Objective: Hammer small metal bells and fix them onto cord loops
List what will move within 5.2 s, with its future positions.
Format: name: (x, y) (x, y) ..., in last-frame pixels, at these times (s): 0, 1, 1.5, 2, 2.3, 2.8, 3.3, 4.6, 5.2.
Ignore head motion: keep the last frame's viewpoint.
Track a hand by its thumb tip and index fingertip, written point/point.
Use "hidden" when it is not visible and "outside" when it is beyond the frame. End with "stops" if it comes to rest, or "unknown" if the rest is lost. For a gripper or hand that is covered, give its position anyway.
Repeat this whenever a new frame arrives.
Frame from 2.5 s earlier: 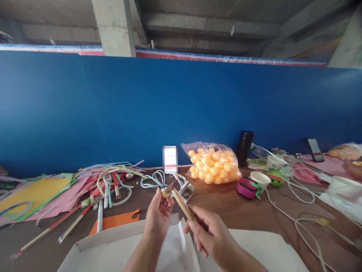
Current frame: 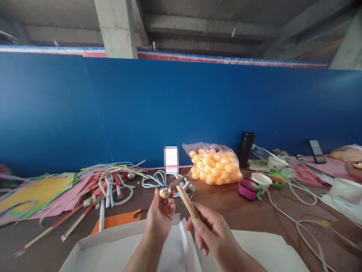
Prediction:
small hammer with wooden handle: (191, 209) (187, 211) (186, 213) (188, 209) (190, 207) (214, 198) (213, 207) hidden hidden
small shiny metal bell: (165, 192) (164, 191) (167, 192) (166, 192) (166, 192) (169, 192) (170, 193) (172, 194) (173, 194)
left hand: (159, 191)/(166, 192) (159, 191)/(166, 191) (162, 190)/(166, 190) (162, 191)/(164, 191) (162, 191)/(164, 191) (164, 192)/(167, 192) (165, 192)/(168, 192) stops
right hand: (195, 216)/(187, 202) (192, 222)/(184, 204) (191, 221)/(184, 205) (192, 218)/(185, 204) (193, 215)/(186, 202) (213, 201)/(211, 190) (213, 211)/(211, 202) (188, 193)/(185, 195) (189, 191)/(186, 191)

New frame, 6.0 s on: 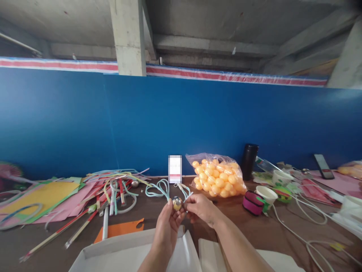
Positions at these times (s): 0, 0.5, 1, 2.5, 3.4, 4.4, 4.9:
right hand: (184, 206)/(184, 208) (184, 212)/(185, 210) (187, 207)/(188, 209) (188, 200)/(189, 203) (184, 204)/(184, 204) stops

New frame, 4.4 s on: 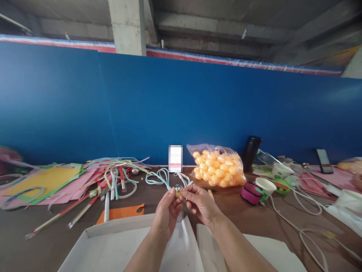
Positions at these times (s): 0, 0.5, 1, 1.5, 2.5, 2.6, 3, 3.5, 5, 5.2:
small hammer with wooden handle: (210, 194) (210, 194) (210, 194) (210, 194) (210, 194) (210, 194) (210, 194) (210, 194) hidden (200, 206)
right hand: (184, 191)/(184, 193) (184, 191)/(185, 194) (184, 192)/(185, 195) (184, 191)/(185, 195) (184, 192)/(186, 195) (184, 192)/(186, 195) (183, 191)/(186, 194) (198, 185)/(197, 188) unknown

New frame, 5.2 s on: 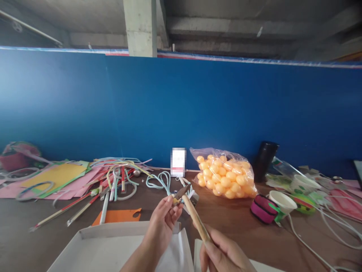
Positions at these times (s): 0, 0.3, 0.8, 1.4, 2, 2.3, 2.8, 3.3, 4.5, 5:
left hand: (172, 199)/(173, 199) (172, 199)/(172, 200) (171, 199)/(171, 199) (170, 198)/(172, 198) (171, 198)/(171, 199) (171, 198)/(171, 199) (170, 198)/(171, 198) (170, 199)/(171, 198) (170, 199)/(170, 192) (171, 199)/(170, 192)
right hand: (205, 240)/(191, 228) (205, 238)/(192, 226) (202, 235)/(192, 231) (204, 236)/(193, 222) (200, 237)/(191, 222) (200, 236)/(191, 222) (201, 235)/(192, 224) (203, 232)/(195, 221) (201, 233)/(193, 221) (204, 232)/(195, 220)

